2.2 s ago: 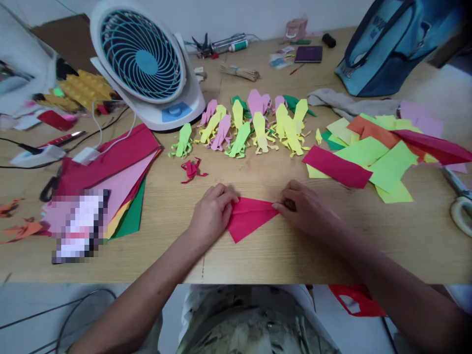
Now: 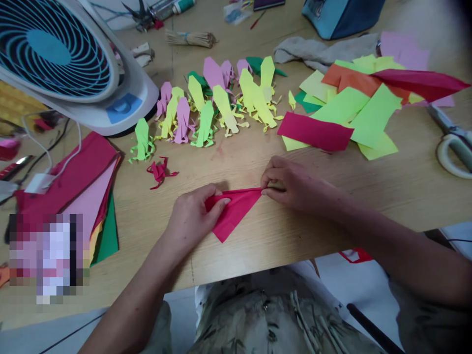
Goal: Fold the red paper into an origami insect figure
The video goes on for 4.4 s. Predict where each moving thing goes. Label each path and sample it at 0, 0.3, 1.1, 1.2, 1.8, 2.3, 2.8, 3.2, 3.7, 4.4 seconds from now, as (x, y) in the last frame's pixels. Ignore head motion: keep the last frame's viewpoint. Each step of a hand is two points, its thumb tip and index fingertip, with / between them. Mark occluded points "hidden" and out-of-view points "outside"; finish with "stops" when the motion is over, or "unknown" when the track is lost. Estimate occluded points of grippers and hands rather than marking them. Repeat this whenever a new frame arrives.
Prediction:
left hand: (225, 201)/(221, 205) (224, 198)/(220, 204) (220, 196)/(217, 202) (220, 196)/(216, 202) (221, 196)/(216, 202) (220, 198)/(215, 203) (221, 198)/(215, 203) (221, 198)/(215, 202) (222, 197)/(217, 200) (210, 203)/(204, 211)
right hand: (267, 189)/(266, 191) (267, 187)/(266, 192) (264, 188)/(266, 191) (264, 187)/(266, 190) (273, 186)/(269, 188) (269, 186)/(268, 190) (269, 186)/(268, 188) (271, 185)/(265, 188) (248, 207)/(236, 207) (244, 213)/(226, 203)

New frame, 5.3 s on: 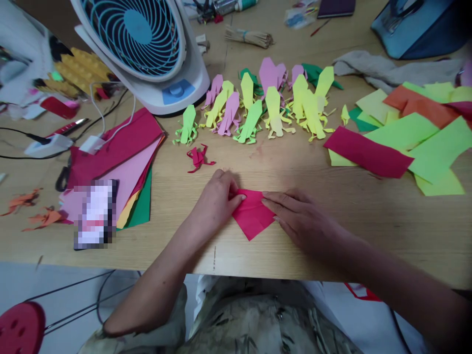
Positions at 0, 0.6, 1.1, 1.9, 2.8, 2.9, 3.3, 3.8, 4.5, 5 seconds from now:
red folded paper triangle: (251, 211) (253, 210) (252, 210) (254, 212) (253, 211) (253, 211) (255, 211) (255, 207) (256, 202) (256, 201)
left hand: (239, 196)/(236, 194) (241, 196)/(251, 190) (241, 194)/(250, 190) (247, 211)/(250, 200) (243, 216)/(250, 202) (243, 216)/(250, 202) (249, 217)/(252, 199) (253, 220)/(263, 199) (276, 228)/(273, 196) (276, 231)/(269, 196)
right hand: (280, 216)/(260, 203) (276, 214)/(259, 201) (276, 213)/(258, 200) (279, 217)/(260, 204) (279, 218)/(259, 204) (279, 217)/(259, 204) (279, 217)/(258, 203) (288, 209)/(268, 198) (291, 212)/(274, 199) (289, 214)/(275, 198)

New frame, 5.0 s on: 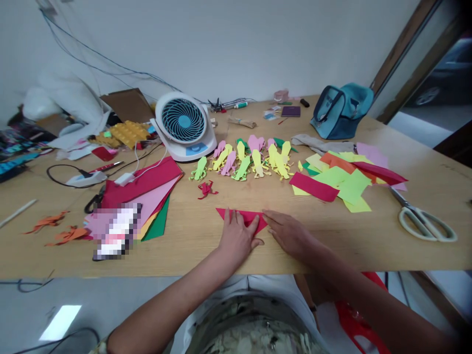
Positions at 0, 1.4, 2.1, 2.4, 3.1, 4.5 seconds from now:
left hand: (263, 242)/(257, 216) (229, 242)/(237, 230) (269, 241)/(266, 217) (268, 246)/(262, 218) (262, 237)/(253, 215) (245, 235)/(241, 215)

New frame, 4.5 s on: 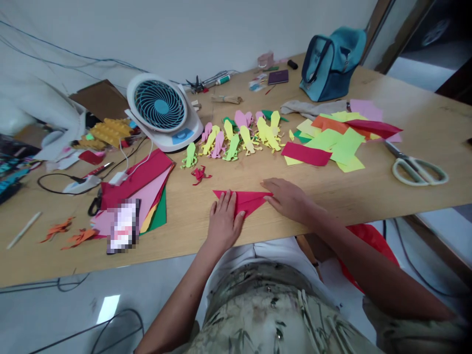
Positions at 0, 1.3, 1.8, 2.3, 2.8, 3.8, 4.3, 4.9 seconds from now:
red folded paper triangle: (244, 202) (243, 205) (221, 194) (248, 203) (253, 197) (246, 187) stops
left hand: (242, 211)/(236, 194) (247, 219)/(242, 197) (220, 191)/(221, 190) (232, 213)/(240, 201) (244, 208)/(252, 203) (247, 186)/(242, 185) (245, 183)/(240, 188) (243, 183)/(240, 182)
right hand: (266, 197)/(261, 187) (247, 205)/(243, 199) (247, 192)/(245, 186) (260, 187)/(258, 187) (257, 181)/(256, 169) (248, 185)/(251, 181) (250, 181)/(255, 180) (253, 181)/(254, 177)

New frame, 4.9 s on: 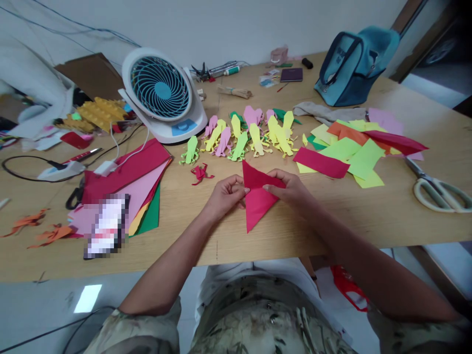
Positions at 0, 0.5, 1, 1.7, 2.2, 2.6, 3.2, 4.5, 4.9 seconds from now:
red folded paper triangle: (258, 196) (254, 199) (254, 199) (243, 177) (242, 171) (244, 169) stops
left hand: (254, 190)/(248, 187) (253, 189)/(251, 186) (256, 193)/(254, 187) (240, 176)/(233, 167) (240, 173)/(228, 162) (241, 171)/(228, 161) (240, 172)/(227, 160) (249, 179)/(241, 184) (251, 180)/(243, 182)
right hand: (264, 188)/(265, 183) (271, 191)/(260, 192) (267, 189)/(257, 193) (252, 196)/(253, 201) (249, 196)/(250, 206) (250, 191)/(249, 203) (249, 193)/(256, 200) (255, 189)/(257, 191) (254, 188)/(258, 196)

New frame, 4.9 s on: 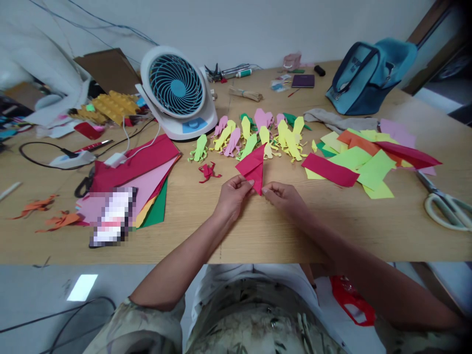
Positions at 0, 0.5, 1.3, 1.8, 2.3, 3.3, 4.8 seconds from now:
red folded paper triangle: (253, 167) (255, 168) (259, 170) (262, 170) (260, 171) (270, 181) (274, 182)
left hand: (260, 181)/(251, 183) (262, 183)/(253, 185) (264, 184)/(253, 187) (265, 186)/(255, 188) (263, 185)/(257, 184) (264, 189)/(264, 186) (269, 186)/(264, 187)
right hand: (262, 190)/(265, 198) (260, 191)/(268, 202) (255, 194)/(271, 203) (256, 195)/(267, 203) (259, 195)/(270, 203) (280, 179)/(281, 170) (266, 184)/(269, 176)

